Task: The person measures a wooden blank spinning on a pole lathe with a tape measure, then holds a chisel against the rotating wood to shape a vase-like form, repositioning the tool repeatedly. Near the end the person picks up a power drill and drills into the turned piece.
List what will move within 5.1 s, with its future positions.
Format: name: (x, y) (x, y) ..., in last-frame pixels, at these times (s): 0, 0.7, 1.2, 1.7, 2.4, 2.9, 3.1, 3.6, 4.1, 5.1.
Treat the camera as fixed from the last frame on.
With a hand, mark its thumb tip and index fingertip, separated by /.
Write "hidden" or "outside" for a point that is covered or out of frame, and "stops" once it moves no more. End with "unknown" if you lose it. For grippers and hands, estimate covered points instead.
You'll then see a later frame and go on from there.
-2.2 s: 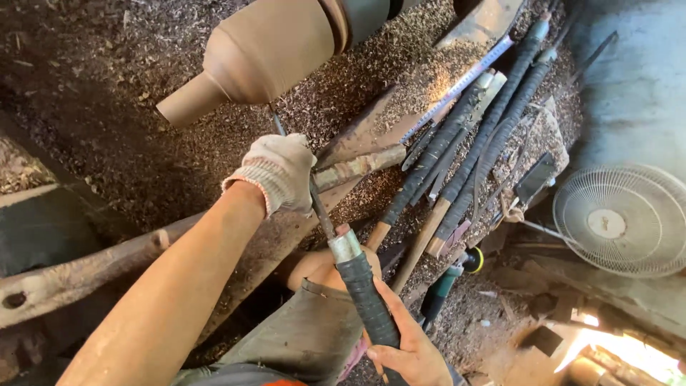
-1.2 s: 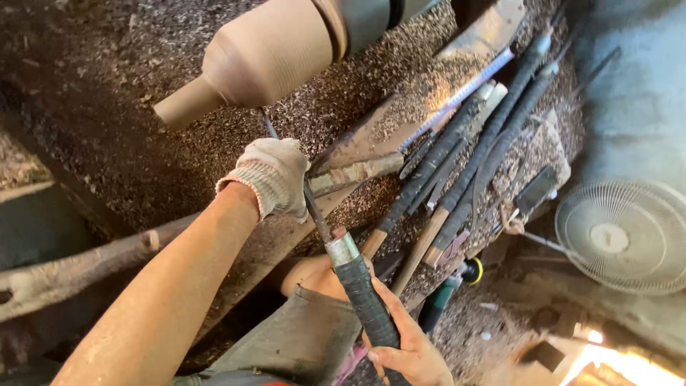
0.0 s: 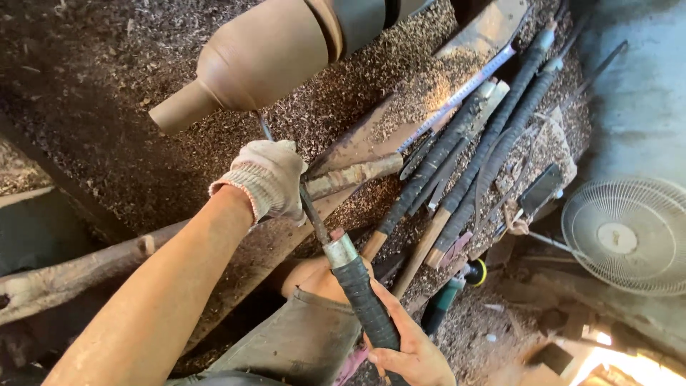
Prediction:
long turning chisel with black-wrapped handle: (341, 253) (348, 249) (334, 253) (327, 259) (350, 252) (356, 257) (346, 279) (305, 284) (316, 281) (333, 274)
left hand: (297, 222)/(285, 183) (298, 226)/(279, 191) (298, 216)/(294, 178) (294, 214)/(292, 179) (306, 224)/(296, 185) (306, 195)/(316, 154) (311, 179)/(297, 179) (286, 205)/(296, 185) (285, 216)/(293, 189) (291, 228)/(290, 198)
right hand: (370, 357)/(370, 285) (387, 344)/(381, 275) (351, 365)/(362, 291) (335, 370)/(352, 298) (384, 355)/(380, 281) (395, 358)/(390, 287) outside/(373, 317) outside/(324, 331) outside/(337, 327) (355, 385)/(357, 313)

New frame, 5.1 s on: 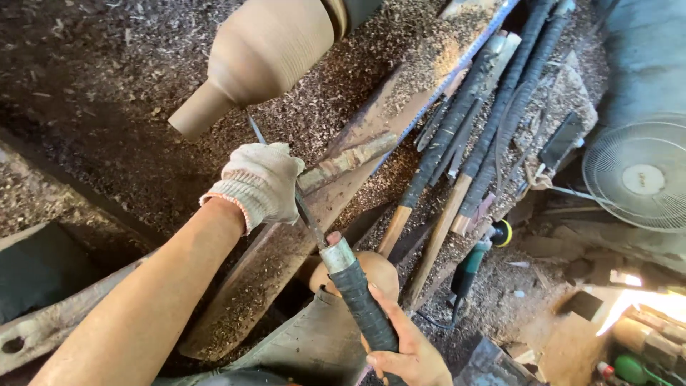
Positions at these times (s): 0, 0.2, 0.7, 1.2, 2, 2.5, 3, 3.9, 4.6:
long turning chisel with black-wrapped handle: (338, 256) (332, 259) (317, 270) (326, 263) (337, 257) (339, 260) (326, 264) (325, 265) (342, 257)
left hand: (288, 213)/(285, 182) (285, 213)/(282, 185) (281, 204)/(284, 177) (281, 211)/(279, 180) (288, 219)/(279, 187) (284, 220)/(275, 192) (283, 220)/(281, 183) (281, 217)/(268, 186) (291, 224)/(275, 187)
right hand: (370, 365)/(369, 293) (355, 373)/(363, 297) outside/(344, 312) (344, 384)/(358, 307) (368, 359)/(371, 292) (376, 364)/(373, 295) (340, 385)/(357, 306) (345, 382)/(359, 305) (375, 359)/(376, 292)

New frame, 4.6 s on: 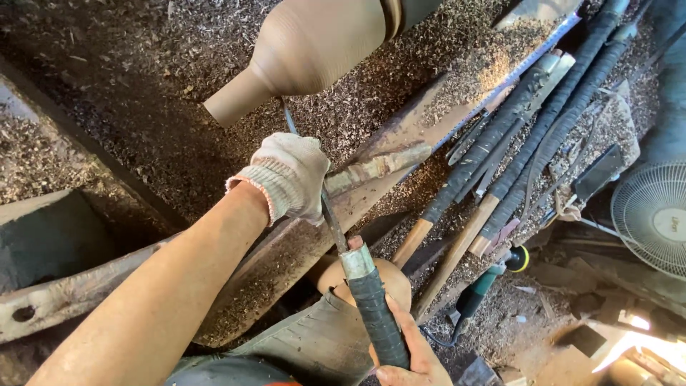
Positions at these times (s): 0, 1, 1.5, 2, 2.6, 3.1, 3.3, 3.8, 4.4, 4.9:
long turning chisel with black-wrapped handle: (358, 263) (352, 267) (353, 274) (350, 285) (369, 270) (367, 257) (369, 256) (378, 254) (378, 255) (366, 262)
left hand: (313, 223)/(300, 184) (313, 227)/(304, 184) (327, 223)/(340, 165) (283, 96)/(238, 61) (331, 196)/(350, 164) (337, 195)/(342, 172) (338, 194)/(341, 173) (334, 198)/(331, 178) (333, 203)/(327, 181) (329, 197)/(328, 179)
right hand: (380, 371)/(386, 302) outside/(381, 313) outside/(379, 321) outside/(376, 330) outside/(395, 318) (372, 378)/(390, 307) (379, 377)/(393, 306) (403, 373)/(408, 298) (403, 374)/(409, 299) (369, 382)/(388, 309)

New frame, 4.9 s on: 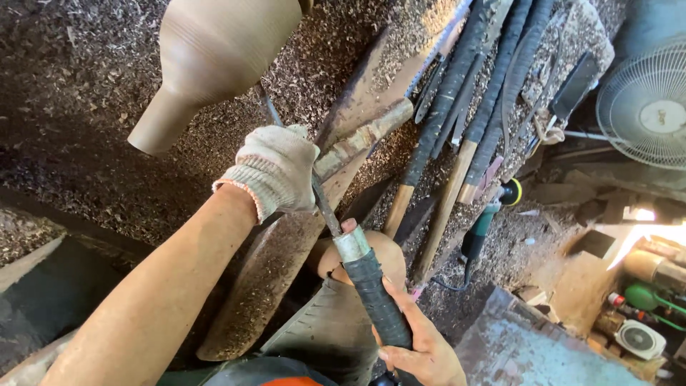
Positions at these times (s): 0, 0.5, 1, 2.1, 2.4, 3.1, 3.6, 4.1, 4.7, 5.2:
long turning chisel with black-wrapped handle: (352, 246) (353, 245) (360, 236) (324, 260) (326, 257) (334, 250) (341, 245) (340, 247) (335, 251) (476, 292)
left hand: (298, 192)/(292, 173) (300, 194)/(290, 176) (294, 204)/(282, 183) (276, 210)/(265, 186) (275, 211)/(264, 185) (275, 223)/(250, 195) (280, 222)/(259, 192) (281, 225)/(257, 196) (285, 213)/(277, 175) (208, 102)/(156, 71)
right hand: (380, 357)/(385, 283) (387, 355)/(388, 282) (412, 335)/(400, 263) (350, 371)/(359, 296) (355, 376)/(360, 293) (382, 347)/(377, 277) (392, 335)/(384, 264) (393, 339)/(383, 266) (374, 363)/(377, 280) (445, 292)/(444, 265)

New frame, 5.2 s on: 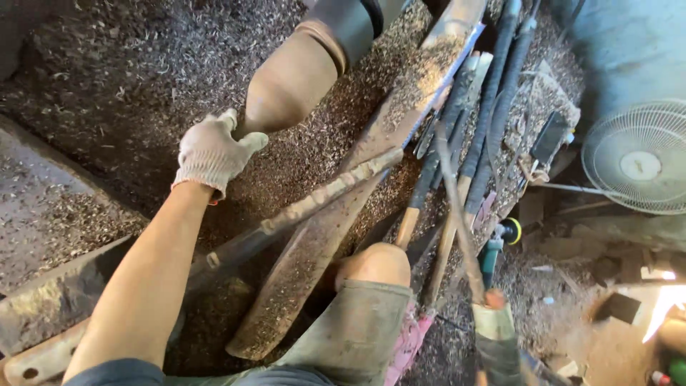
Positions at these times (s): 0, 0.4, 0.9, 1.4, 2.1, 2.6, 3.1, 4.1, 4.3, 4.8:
long turning chisel with black-wrapped handle: (491, 320) (408, 285) (469, 281) (400, 284) (365, 253) (359, 253) (351, 258) (363, 251) (358, 255) (358, 258)
wooden tool-rest pole with holes: (241, 244) (241, 244) (274, 293) (232, 300) (201, 274) (205, 266) stops
left hand: (264, 139)/(228, 118) (253, 156)/(216, 123) (277, 271)/(231, 232) (263, 277)/(219, 253) (289, 204)/(302, 181) (291, 203)/(291, 192) (293, 199)/(288, 181) (299, 209)/(283, 188) (297, 207)/(283, 185) (294, 203)/(283, 183)
right hand: (461, 320)/(458, 295) (448, 344)/(426, 297) (490, 347)/(471, 284) (439, 340)/(421, 281) (415, 308)/(380, 240) (404, 310)/(373, 252) (387, 322)/(366, 263) (410, 308)/(378, 258) (404, 313)/(375, 263) (400, 319)/(373, 268)

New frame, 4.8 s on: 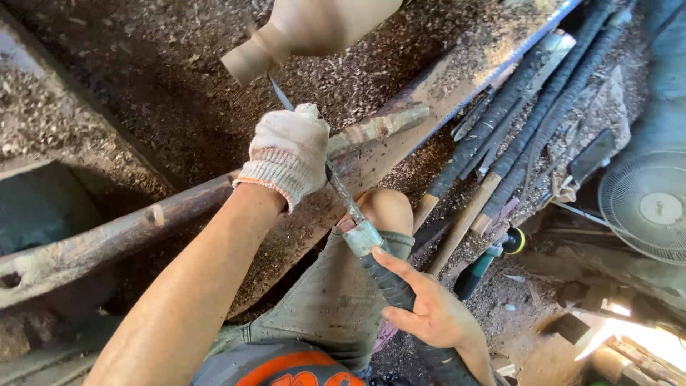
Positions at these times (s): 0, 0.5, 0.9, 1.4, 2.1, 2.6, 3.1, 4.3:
long turning chisel with black-wrapped handle: (363, 238) (375, 232) (367, 236) (365, 235) (374, 228) (364, 234) (380, 224) (363, 233)
left hand: (309, 156)/(302, 129) (311, 165)/(300, 147) (308, 165)/(300, 148) (306, 161)/(299, 140) (312, 167)/(300, 149) (307, 165)/(300, 140) stops
right hand: (390, 314)/(376, 252) (414, 301)/(387, 241) (401, 307)/(381, 249) (397, 308)/(380, 249) (411, 297)/(387, 239) (393, 310)/(379, 252) (419, 293)/(393, 237) (392, 306)/(377, 251)

